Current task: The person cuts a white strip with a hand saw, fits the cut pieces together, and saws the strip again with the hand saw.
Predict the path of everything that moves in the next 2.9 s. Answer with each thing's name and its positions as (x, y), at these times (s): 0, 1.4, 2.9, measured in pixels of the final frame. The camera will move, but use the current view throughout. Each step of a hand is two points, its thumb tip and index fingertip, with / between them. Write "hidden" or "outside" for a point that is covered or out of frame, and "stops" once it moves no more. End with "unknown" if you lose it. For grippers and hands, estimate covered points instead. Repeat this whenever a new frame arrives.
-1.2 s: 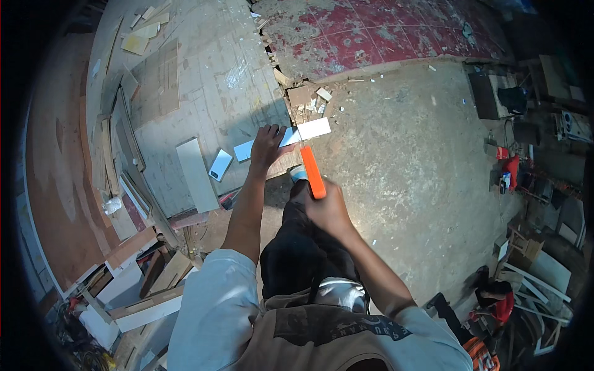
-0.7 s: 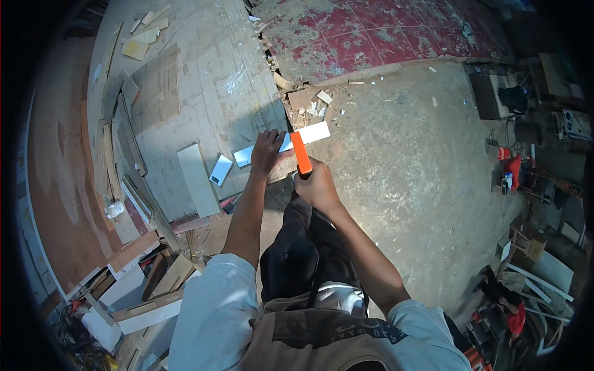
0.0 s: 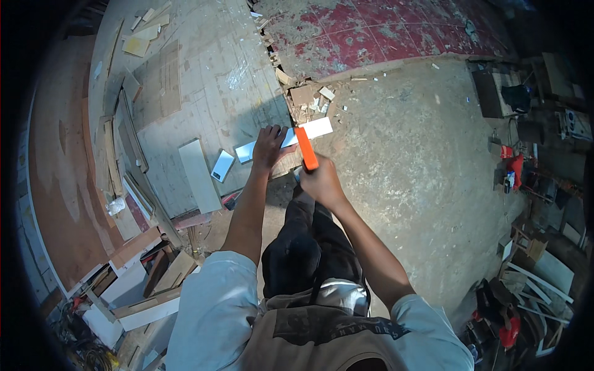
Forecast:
hand saw with orange handle: (305, 146) (310, 179) (306, 156)
left hand: (295, 148)/(286, 128) (289, 149)/(280, 129) (230, 96)/(253, 102)
right hand: (303, 167)/(307, 166) (306, 199)/(308, 195) (302, 179)/(306, 176)

